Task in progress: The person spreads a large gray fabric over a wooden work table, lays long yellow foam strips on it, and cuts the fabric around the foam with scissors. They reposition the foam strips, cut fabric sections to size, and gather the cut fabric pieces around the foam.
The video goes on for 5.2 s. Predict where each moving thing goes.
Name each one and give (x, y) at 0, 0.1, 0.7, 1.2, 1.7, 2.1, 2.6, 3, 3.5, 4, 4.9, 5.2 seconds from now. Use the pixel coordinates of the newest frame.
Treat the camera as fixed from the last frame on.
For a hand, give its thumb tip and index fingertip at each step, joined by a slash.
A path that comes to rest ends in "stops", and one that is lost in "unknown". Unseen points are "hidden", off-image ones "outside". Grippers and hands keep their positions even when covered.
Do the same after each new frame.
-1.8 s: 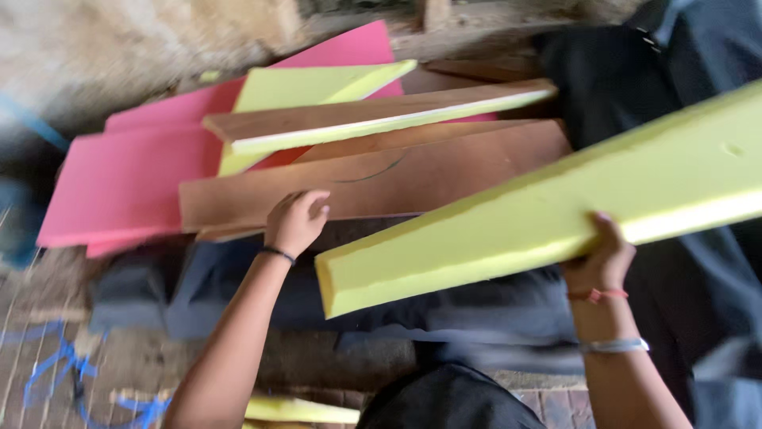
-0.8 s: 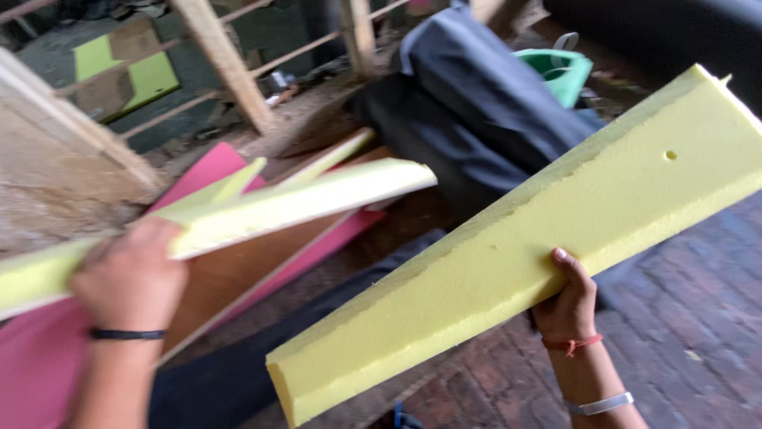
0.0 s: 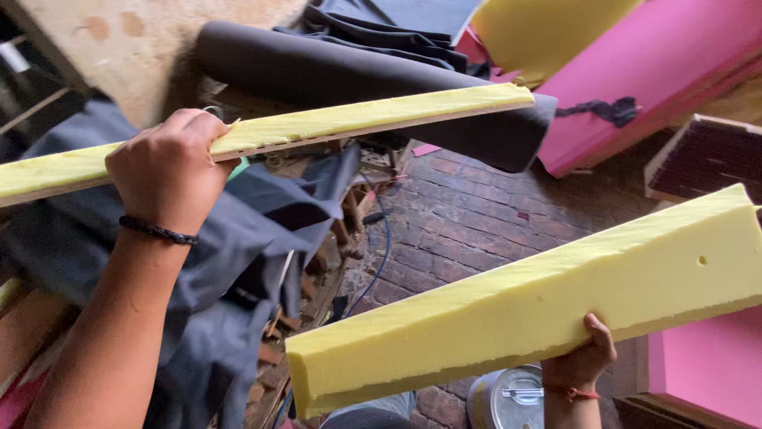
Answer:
wide yellow foam strip with plywood backing and a hole: (554, 300) (589, 297) (642, 248) (664, 110) (585, 64) (501, 8) (447, 1) (433, 24) (404, 34) stops
narrow yellow foam strip with plywood backing: (226, 141) (318, 115) (466, 64) (473, 59) (441, 39) (411, 42) (337, 76) (356, 117) (349, 140) stops
large gray fabric sheet: (393, 26) (393, 26) (393, 26) (393, 26) (393, 26) (393, 26) (393, 26) (393, 26) (393, 26) outside (368, 31) (372, 31)
left hand: (238, 143)/(224, 139) (294, 117)/(294, 117) (418, 74)/(431, 67) (464, 67)/(471, 59) (467, 20)/(468, 10) outside (371, 22)/(361, 15) (392, 60)/(384, 56) (398, 23)/(391, 23) (393, 30)/(387, 29) stops
right hand: (589, 316)/(583, 284) (626, 311)/(623, 281) (693, 195)/(694, 198) (671, 63)/(674, 46) (588, 26)/(579, 19) outside outside outside/(414, 1) outside outside (387, 6)/(378, 4) (397, 2)/outside

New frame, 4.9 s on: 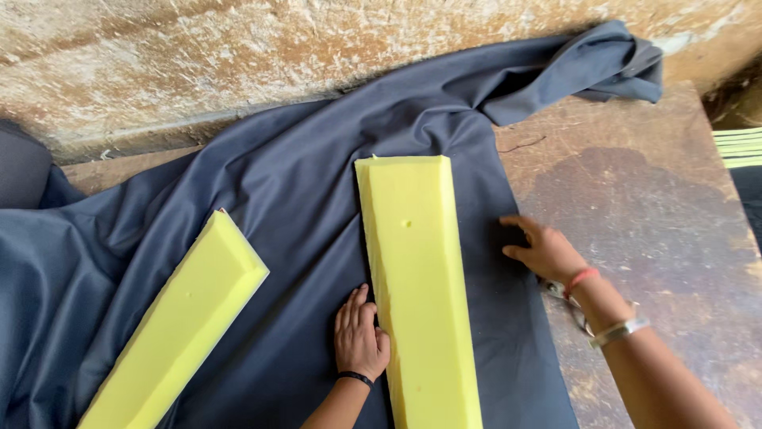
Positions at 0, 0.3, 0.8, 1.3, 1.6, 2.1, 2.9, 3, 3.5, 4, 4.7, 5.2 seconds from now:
large gray fabric sheet: (304, 280) (302, 290) (302, 290) (283, 365) (279, 349) (281, 336) (274, 343) (280, 335) (336, 256) (334, 244) (337, 240) (326, 227)
large metal tailor scissors: (569, 304) (569, 304) (653, 369) outside outside outside (607, 415) (589, 373) (493, 146) (506, 94) (510, 88) (520, 144)
left hand: (373, 326)/(373, 310) (375, 313)/(373, 299) (396, 411)/(389, 373) outside outside outside (366, 402)/(360, 379) (359, 362)/(350, 339) (334, 157)/(309, 136) (299, 120)/(294, 125) (300, 122)/(295, 124) (309, 132)/(302, 119)
right hand: (505, 242)/(511, 210) (524, 270)/(530, 244) (630, 376)/(650, 366) outside outside outside (584, 412)/(590, 398) (570, 373)/(576, 363) (489, 162)/(502, 145) (497, 112)/(524, 113) (515, 96)/(526, 99) (510, 153)/(531, 156)

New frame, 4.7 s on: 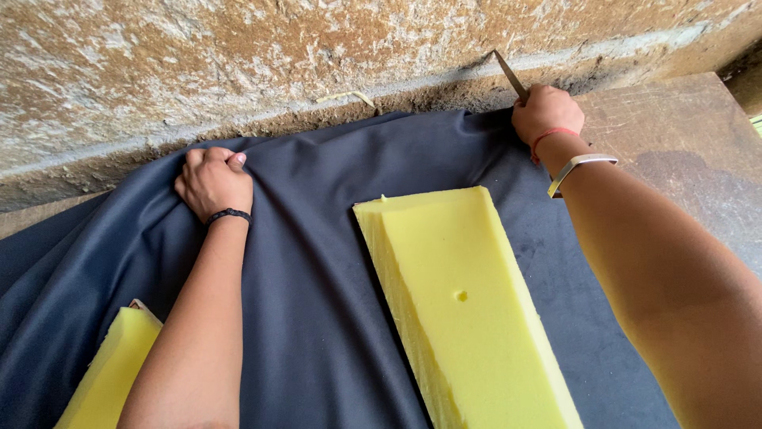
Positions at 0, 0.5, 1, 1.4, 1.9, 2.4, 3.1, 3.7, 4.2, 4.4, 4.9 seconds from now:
wide yellow foam strip with plywood backing and a hole: (482, 352) (482, 352) (482, 352) (482, 352) (482, 352) (542, 378) (562, 395) outside outside outside outside
large gray fabric sheet: (304, 298) (288, 285) (264, 276) (244, 276) (271, 390) stops
large metal tailor scissors: (519, 91) (545, 160) (512, 111) (593, 152) (699, 247) (699, 247) (699, 247) (699, 247) (699, 247) (699, 247) (698, 239)
left hand: (239, 149)/(230, 153) (255, 164)/(243, 145) (368, 186)/(367, 156) (349, 178)/(326, 150) outside outside/(481, 389) outside outside outside outside outside
right hand: (517, 101)/(527, 104) (524, 170)/(545, 172) (496, 125)/(516, 126) (567, 170)/(606, 168) outside/(568, 426) outside/(618, 425) outside outside outside outside (730, 300)/(705, 269)

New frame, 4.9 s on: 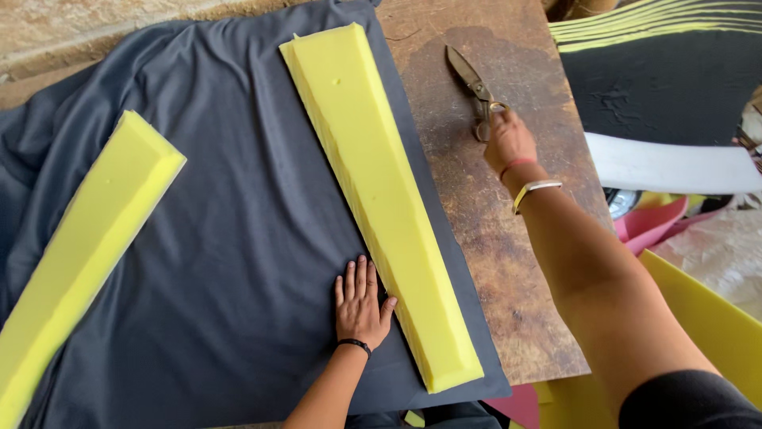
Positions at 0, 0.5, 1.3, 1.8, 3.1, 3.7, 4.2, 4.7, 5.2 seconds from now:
large gray fabric sheet: (226, 232) (226, 232) (225, 229) (230, 236) (205, 255) (218, 244) (220, 227) (219, 237) (222, 236)
large metal tailor scissors: (481, 93) (511, 194) outside outside (400, 353) (386, 319) (382, 308) (361, 259) (347, 226)
left hand: (392, 296)/(368, 261) (392, 291)/(368, 258) (360, 382)/(374, 362) (363, 381)/(368, 378) (354, 378)/(364, 377) (365, 400)/(376, 392) (307, 243)/(290, 199) (298, 251)/(263, 186) (298, 253)/(263, 188)
right hand: (495, 134)/(486, 115) (490, 212)/(494, 221) outside outside (393, 397)/(411, 407) (377, 357)/(397, 370) (367, 338)/(390, 354) (351, 297)/(374, 312) (333, 258)/(355, 273)

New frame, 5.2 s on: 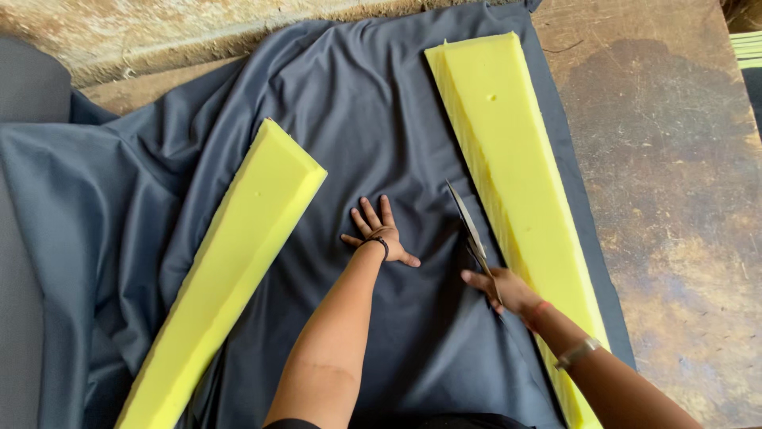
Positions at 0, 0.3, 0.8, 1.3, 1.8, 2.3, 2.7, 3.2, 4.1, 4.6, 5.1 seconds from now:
large gray fabric sheet: (327, 238) (327, 239) (327, 233) (327, 224) (331, 215) (327, 218) (328, 219) (331, 218) (331, 218) (322, 231) (293, 214)
large metal tailor scissors: (476, 244) (466, 218) (453, 179) (435, 133) (422, 95) (406, 60) (405, 55) (502, 111) (694, 262) stops
left hand: (418, 266)/(380, 195) (417, 262)/(383, 189) (408, 240)/(379, 166) (395, 226)/(372, 152) (395, 209)/(364, 138) (394, 210)/(364, 140) (394, 210)/(364, 139) (407, 182)/(360, 139) (415, 282)/(389, 239) (423, 384)/(411, 351) (372, 370)/(370, 364)
right hand: (463, 278)/(479, 292) (454, 251)/(470, 267) (445, 210)/(463, 228) (430, 173)/(452, 190) (413, 132)/(437, 150) (396, 99)/(417, 118) (399, 91)/(419, 111) (498, 164)/(513, 184) (652, 359)/(659, 354) (612, 372)/(621, 371) (616, 367)/(627, 361)

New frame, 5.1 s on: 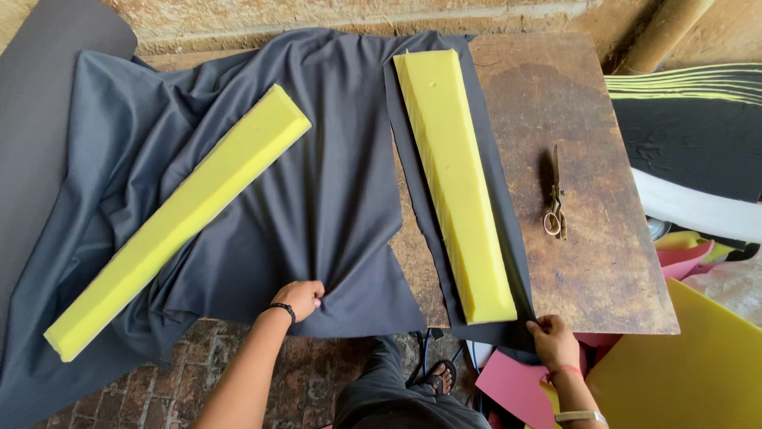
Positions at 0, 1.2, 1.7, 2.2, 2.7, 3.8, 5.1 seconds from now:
large gray fabric sheet: (280, 197) (305, 214) (311, 224) (314, 220) (323, 216) (316, 182) (312, 178)
large metal tailor scissors: (556, 194) (554, 193) (562, 203) (455, 132) (385, 89) (367, 51) (357, 54)
left hand: (318, 300)/(318, 297) (386, 192)/(375, 172) (376, 146)/(372, 134) (385, 132)/(374, 126) (373, 111)/(371, 114) (368, 126)/(367, 128) (356, 129)/(354, 130)
right hand: (527, 321)/(538, 321) (550, 256)/(572, 251) (579, 257)/(592, 244) (478, 200)/(481, 219) (393, 133)/(398, 155) (360, 50)/(351, 72) (351, 59)/(341, 77)

